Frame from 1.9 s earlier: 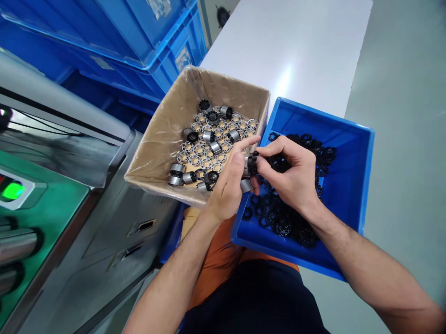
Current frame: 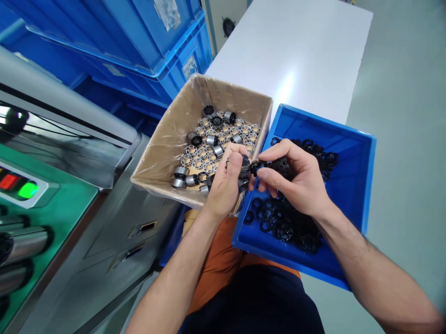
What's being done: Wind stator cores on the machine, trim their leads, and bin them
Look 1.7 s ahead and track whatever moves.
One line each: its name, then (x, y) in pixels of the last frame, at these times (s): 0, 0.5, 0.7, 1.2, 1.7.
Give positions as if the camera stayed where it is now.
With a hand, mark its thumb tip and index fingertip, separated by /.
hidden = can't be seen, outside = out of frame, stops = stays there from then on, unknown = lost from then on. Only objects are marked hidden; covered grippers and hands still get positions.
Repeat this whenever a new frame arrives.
handful of black plastic end caps: (280, 169) (282, 166) (281, 167) (276, 172) (273, 150)
left hand: (238, 147)/(249, 157) (243, 150)/(259, 148) (244, 154)/(257, 147) (255, 161)/(257, 149) (238, 164)/(231, 148)
right hand: (251, 180)/(262, 162) (257, 162)/(257, 156) (255, 162)/(253, 157) (256, 166)/(252, 161) (259, 160)/(270, 143)

